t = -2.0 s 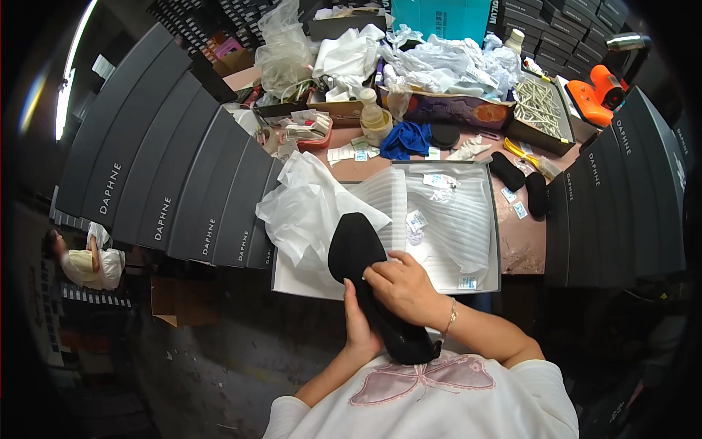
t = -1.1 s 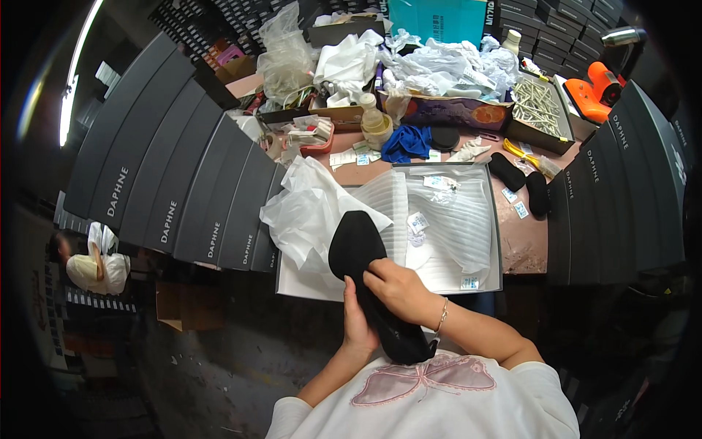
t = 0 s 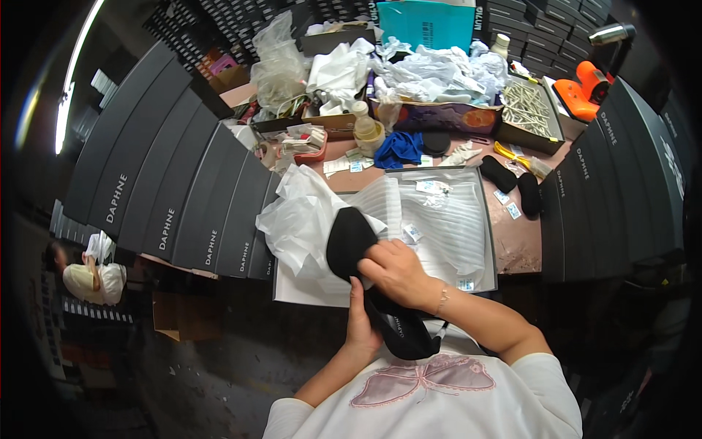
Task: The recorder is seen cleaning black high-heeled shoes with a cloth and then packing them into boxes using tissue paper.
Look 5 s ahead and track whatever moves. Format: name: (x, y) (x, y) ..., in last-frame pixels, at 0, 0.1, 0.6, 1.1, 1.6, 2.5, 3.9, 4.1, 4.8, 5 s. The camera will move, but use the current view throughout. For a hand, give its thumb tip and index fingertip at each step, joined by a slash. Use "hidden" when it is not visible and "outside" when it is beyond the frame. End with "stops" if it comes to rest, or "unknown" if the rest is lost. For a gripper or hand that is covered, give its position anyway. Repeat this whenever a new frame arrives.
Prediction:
black high-heeled shoe: (377, 292) (376, 297) (366, 288) (376, 293) (384, 295) (418, 257) (372, 255) (384, 269) (349, 254) (335, 248)
black cleaning sponge: (498, 173) (498, 173) (498, 173) (498, 173) (498, 173) (495, 172) (421, 296) (409, 167) (366, 259) (403, 313)
crumpled paper ball: (409, 230) (409, 230) (406, 228) (377, 290) (384, 278) hidden hidden hidden hidden hidden
left hand: (348, 276)/(381, 268) (353, 284)/(377, 270) (333, 275)/(379, 272) (349, 278)/(387, 273) (360, 274)/(393, 270) (396, 241)/(423, 240) (333, 241)/(397, 242) (346, 255)/(413, 266) (327, 240)/(361, 232) (322, 234)/(355, 226)
right hand: (370, 277)/(365, 268) (349, 263)/(336, 247) (406, 244)/(400, 232) (395, 299)/(387, 279) (389, 297)/(383, 274) (495, 184)/(499, 166) (453, 295)/(432, 279) (442, 211)/(431, 166) (398, 274)/(379, 252) (437, 313)/(412, 304)

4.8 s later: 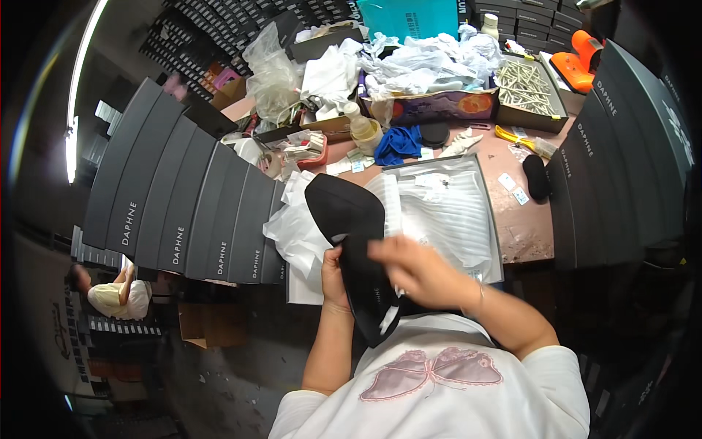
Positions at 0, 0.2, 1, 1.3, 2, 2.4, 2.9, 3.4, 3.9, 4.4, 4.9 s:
black high-heeled shoe: (355, 252) (341, 248) (338, 254) (321, 259) (333, 212) stops
black cleaning sponge: (365, 258) (405, 309) (368, 243) (421, 289) (497, 174) (497, 174) hidden hidden hidden hidden hidden
white tissue shoe bag: hidden hidden hidden hidden hidden hidden (435, 199) (428, 192) (448, 171) (451, 175) (423, 206)
white ribbed foam sheet: (448, 215) (448, 215) (448, 215) (448, 215) (445, 200) (460, 200) (484, 190) (489, 164) stops
small packet with blue label: (431, 181) (431, 181) (431, 181) (431, 181) (431, 181) (427, 207) (421, 241) (421, 265) stops
left hand: (329, 241)/(363, 231) (324, 237)/(356, 225) (339, 228)/(363, 206) (328, 244)/(351, 221) (304, 212)/(295, 195) (448, 212)/(445, 188) (424, 244)/(422, 229) (459, 296)/(468, 271) (458, 244)/(459, 227) (424, 254)/(433, 238) (372, 233)/(378, 227)
right hand: (394, 271)/(374, 252) (435, 310)/(408, 301) (398, 271)/(378, 246) (451, 294)/(432, 278) (452, 218)/(450, 218) (461, 233)/(460, 228) (524, 200)/(523, 197) (444, 206)/(442, 178) (468, 197)/(474, 165) (472, 269)/(470, 271) (496, 217)/(498, 206)

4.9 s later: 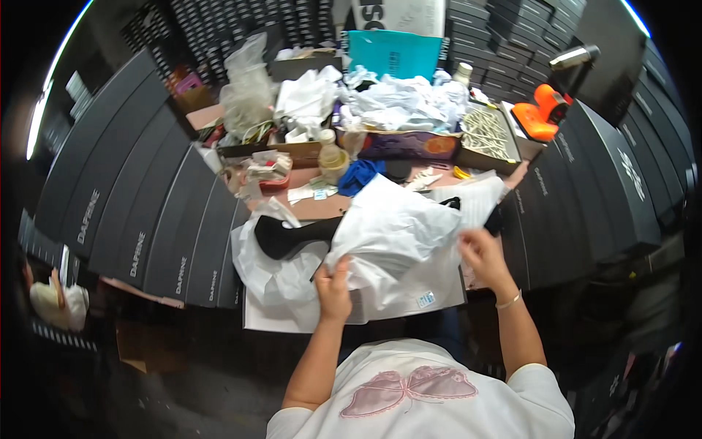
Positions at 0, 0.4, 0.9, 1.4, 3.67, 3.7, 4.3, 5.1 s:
black high-heeled shoe: (451, 204) (429, 216) (409, 227) (451, 213) (358, 277) (360, 277) (371, 292) (329, 280)
crumpled paper ball: hidden hidden hidden hidden (346, 260) (349, 260) (419, 236) (419, 236)
white tissue shoe bag: (393, 236) (378, 238) (375, 254) (348, 223) (425, 228) stops
left hand: (343, 260)/(348, 255) (337, 280)/(333, 265) (330, 285)/(331, 266) (249, 236)/(247, 226) (320, 267)/(362, 260) (323, 267)/(365, 261) (340, 281)/(380, 274) (298, 281)/(344, 271)
right hand: (459, 247)/(460, 238) (433, 228)/(428, 213) (416, 237)/(407, 227) (495, 219)/(490, 206) (398, 259)/(405, 250) (390, 262)/(396, 251) (371, 279)/(370, 270) (423, 258)/(425, 218)

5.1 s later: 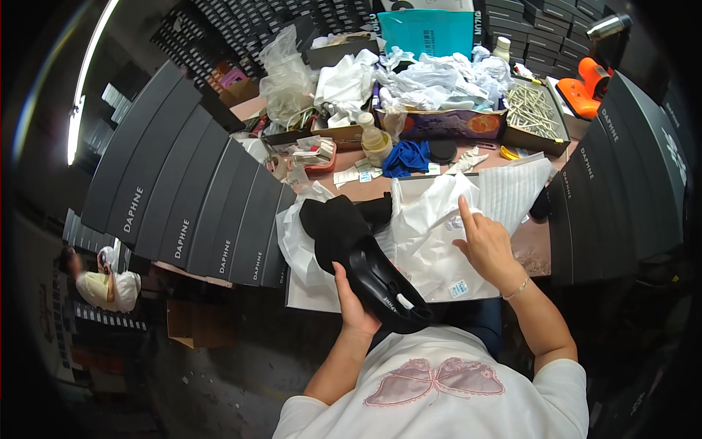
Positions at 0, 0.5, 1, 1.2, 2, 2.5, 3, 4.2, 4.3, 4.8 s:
black high-heeled shoe: (362, 263) (399, 283) (389, 308) (407, 318) (399, 335) (332, 316) (349, 313) (390, 300) (401, 295) (412, 278)
translucent toe insert: hidden hidden hidden hidden hidden (375, 251) (364, 256) (395, 273) (408, 272) (418, 256)
left hand: (331, 264)/(378, 255) (374, 317)/(371, 262) (376, 329)/(368, 273) (372, 306)/(381, 272) (343, 291)/(367, 285) (281, 306)/(324, 273) (307, 297)/(355, 285) (353, 283)/(384, 272) (361, 274)/(401, 272) (382, 254)/(423, 260)
right hand: (460, 243)/(460, 201) (422, 258)/(400, 228) (413, 324)/(385, 278) (439, 339)/(416, 297) (394, 335)/(384, 318) (440, 281)/(431, 273) (372, 264)/(369, 255) (388, 287)/(392, 272) (417, 286)/(423, 279) (499, 201)/(504, 189)

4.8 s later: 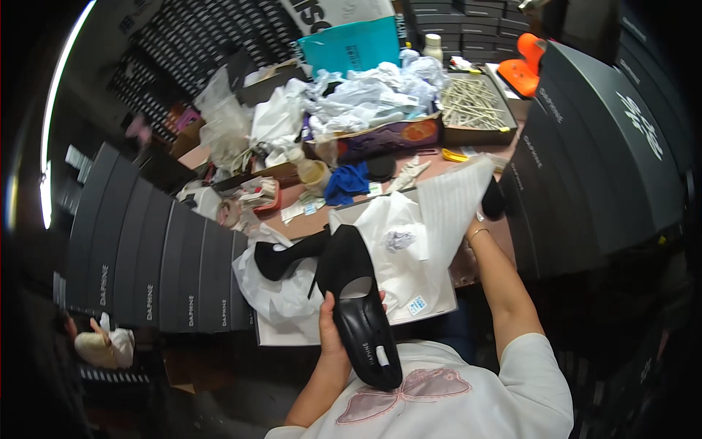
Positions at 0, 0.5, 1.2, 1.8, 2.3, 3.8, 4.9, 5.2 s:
black high-heeled shoe: (358, 307) (376, 305) (368, 320) (365, 329) (336, 320) (263, 300) (302, 290) (312, 284)
black cleaning sponge: hidden (397, 241) (357, 284) (314, 318) (328, 272) (321, 327) (392, 374) (413, 334)
translucent toe insert: (355, 289) (379, 290) hidden hidden (334, 305) (241, 288) (294, 285) (308, 285)
left hand: (321, 292)/(368, 287) (334, 285)/(375, 276) (332, 293)/(362, 281) (326, 324)/(344, 303) (298, 301)/(348, 295) (241, 302)/(263, 271) (291, 298)/(314, 280) (304, 297)/(319, 276)
right hand: (451, 204)/(455, 191) (399, 270)/(407, 230) (385, 286)/(378, 279) (337, 324)/(321, 318) (357, 270)/(335, 259) (346, 335)/(324, 313) (399, 370)/(376, 357) (431, 331)/(415, 319)

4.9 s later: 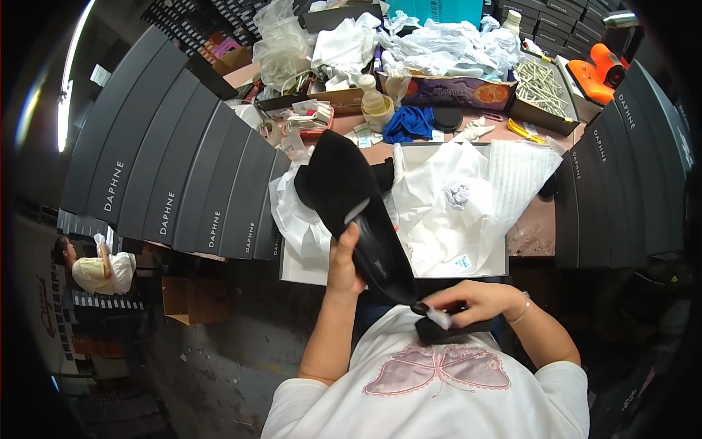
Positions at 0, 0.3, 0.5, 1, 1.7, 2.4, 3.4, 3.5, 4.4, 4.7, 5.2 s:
black high-heeled shoe: (360, 219) (375, 214) (387, 213) (408, 231) (394, 257) (397, 260) (404, 253) (405, 257) (360, 230) (461, 184) (554, 210)
black cleaning sponge: (444, 329) (476, 289) (399, 254) (442, 319) (510, 130) stops
crumpled paper ball: (458, 195) (458, 195) (458, 195) (458, 195) (458, 195) (458, 195) (405, 242) (407, 244) hidden hidden hidden
white tissue shoe bag: (442, 209) (442, 209) (442, 209) (442, 209) (442, 209) (442, 209) (442, 209) (442, 209) (442, 209) (442, 209) (456, 207)
translucent toe insert: (356, 211) (372, 214) (382, 216) (407, 221) (386, 235) (390, 238) hidden hidden hidden hidden hidden
left hand: (349, 225)/(373, 211) (368, 225)/(380, 207) (363, 226)/(393, 213) (373, 220)/(404, 219) (373, 249)/(397, 247) (381, 258)/(404, 254) (387, 252)/(413, 245) (397, 262)/(413, 251) (360, 239)/(366, 225) (370, 234)/(360, 204) (453, 159)/(452, 149)
right hand: (445, 327)/(423, 309) (488, 290)/(474, 274) (415, 269)/(408, 248) (447, 322)/(435, 327) (438, 249)/(454, 242) (423, 238)/(418, 189) (406, 273)/(404, 258) (414, 247)/(418, 228) (424, 319)/(428, 234) (468, 279)/(477, 222) (579, 253)/(546, 227)

